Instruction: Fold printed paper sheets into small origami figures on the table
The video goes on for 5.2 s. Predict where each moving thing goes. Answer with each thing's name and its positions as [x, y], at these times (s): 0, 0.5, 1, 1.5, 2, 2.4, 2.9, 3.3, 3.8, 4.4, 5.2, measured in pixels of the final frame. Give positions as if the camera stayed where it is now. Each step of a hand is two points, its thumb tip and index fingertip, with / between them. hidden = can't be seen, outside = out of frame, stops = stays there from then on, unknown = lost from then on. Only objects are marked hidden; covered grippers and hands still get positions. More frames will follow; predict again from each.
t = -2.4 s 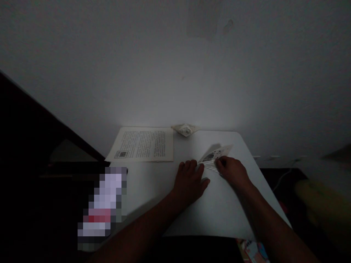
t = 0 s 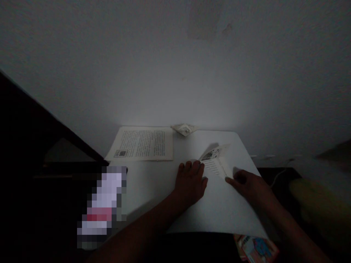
partly folded printed paper sheet: [212, 164] [211, 169] [207, 172] stops
left hand: [206, 179]/[205, 166] [206, 179]/[205, 167] [200, 173]/[201, 164] [194, 170]/[200, 164] [196, 171]/[202, 167] [196, 170]/[202, 167] [195, 171]/[202, 167] stops
right hand: [228, 179]/[234, 180] [213, 158]/[208, 156] [207, 160]/[208, 162] [207, 163]/[206, 164] [198, 150]/[199, 152] [197, 151]/[200, 153] [198, 152]/[199, 155] [199, 154]/[201, 154] [207, 161]/[210, 160] [217, 169]/[216, 165] [206, 162]/[207, 165]

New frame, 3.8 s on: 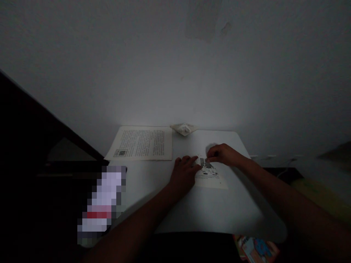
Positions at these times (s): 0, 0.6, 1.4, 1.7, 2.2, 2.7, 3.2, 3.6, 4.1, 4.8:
left hand: [193, 171]/[201, 168] [193, 171]/[201, 168] [192, 170]/[201, 168] [193, 171]/[201, 171] [192, 167]/[194, 167] [189, 163]/[190, 162] [193, 165]/[197, 165] [190, 169]/[194, 168] [190, 170]/[194, 170] [185, 183]/[189, 184]
right hand: [206, 161]/[209, 160] [217, 169]/[215, 165] [205, 162]/[206, 164] [200, 159]/[202, 162] [199, 152]/[203, 156] [199, 155]/[202, 157] [197, 157]/[199, 159] stops

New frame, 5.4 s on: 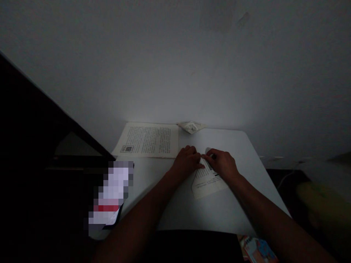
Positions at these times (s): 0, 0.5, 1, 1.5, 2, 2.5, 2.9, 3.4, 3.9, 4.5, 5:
partly folded printed paper sheet: [207, 177] [207, 176] [208, 170] [206, 168] [210, 168] [211, 168] [210, 166] [209, 167] [207, 166] [207, 165] [204, 166]
left hand: [204, 168]/[197, 162] [196, 183]/[189, 175] [206, 190]/[206, 170] [205, 183]/[205, 172] [204, 186]/[204, 176] [200, 179]/[200, 176] [203, 172]/[201, 172] [202, 168]/[197, 164] [200, 167]/[196, 163] [204, 167]/[197, 160] [195, 170]/[188, 159]
right hand: [204, 154]/[206, 157] [203, 155]/[207, 158] [205, 150]/[208, 154] [212, 174]/[212, 166] [221, 178]/[216, 175] [231, 179]/[225, 177] [223, 172]/[222, 173] [220, 167]/[222, 170] [214, 167]/[222, 169] [205, 167]/[215, 168] [206, 169]/[215, 166]

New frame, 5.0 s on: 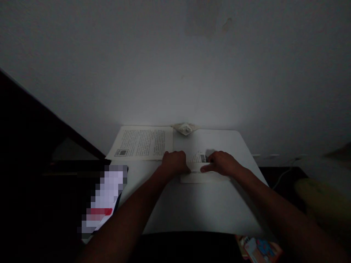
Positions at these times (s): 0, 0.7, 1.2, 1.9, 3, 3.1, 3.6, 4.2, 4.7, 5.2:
partly folded printed paper sheet: [199, 167] [208, 172] [209, 173] [208, 173] [208, 169] [208, 169] [209, 170] [202, 168] [199, 167] [195, 166]
left hand: [189, 172]/[183, 161] [211, 158]/[206, 167] [210, 159]/[201, 170] [209, 159]/[201, 169] [209, 159]/[201, 170] [209, 159]/[201, 170] [210, 160]/[201, 170] [201, 149]/[197, 164] [187, 143]/[186, 157] [186, 146]/[180, 156]
right hand: [201, 170]/[210, 167] [201, 168]/[209, 166] [201, 167]/[208, 166] [202, 167]/[208, 167] [213, 171]/[218, 167] [215, 170]/[220, 167] [223, 171]/[228, 168] [207, 171]/[211, 175] [201, 169]/[207, 173] [199, 169]/[199, 170]

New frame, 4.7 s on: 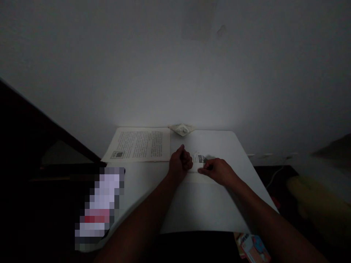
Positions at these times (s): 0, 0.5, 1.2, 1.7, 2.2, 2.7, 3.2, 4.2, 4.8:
left hand: [184, 144]/[184, 157] [184, 147]/[178, 157] [193, 180]/[198, 171] [194, 185]/[195, 171] [195, 188]/[194, 177] [196, 186]/[191, 171] [197, 188]/[194, 169] [192, 188]/[195, 175] [192, 189]/[192, 173]
right hand: [199, 170]/[204, 173] [196, 169]/[197, 170] [199, 178]/[196, 170] [201, 181]/[197, 171] [202, 181]/[202, 172] [200, 182]/[196, 169] [201, 183]/[196, 170] [199, 185]/[194, 174] [200, 185]/[200, 173]

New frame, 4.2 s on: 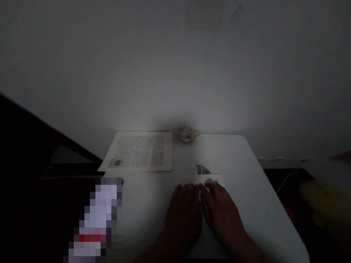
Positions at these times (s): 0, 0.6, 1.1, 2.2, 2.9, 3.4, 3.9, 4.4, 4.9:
partly folded printed paper sheet: [199, 178] [198, 178] [199, 179] [197, 179] [211, 188] [217, 184] [201, 163] [206, 170] [205, 174]
left hand: [197, 205]/[201, 189] [197, 206]/[197, 187] [200, 203]/[198, 182] [198, 183]/[195, 166] [198, 180]/[200, 170] [194, 179]/[203, 169] [190, 168]/[193, 166] [183, 173]/[179, 149] [193, 186]/[198, 167]
right hand: [205, 200]/[199, 187] [206, 200]/[206, 186] [204, 198]/[205, 182] [202, 175]/[196, 169] [209, 165]/[218, 166] [220, 157]/[223, 157] [220, 161]/[216, 156] [221, 157]/[220, 154] [211, 164]/[207, 155]

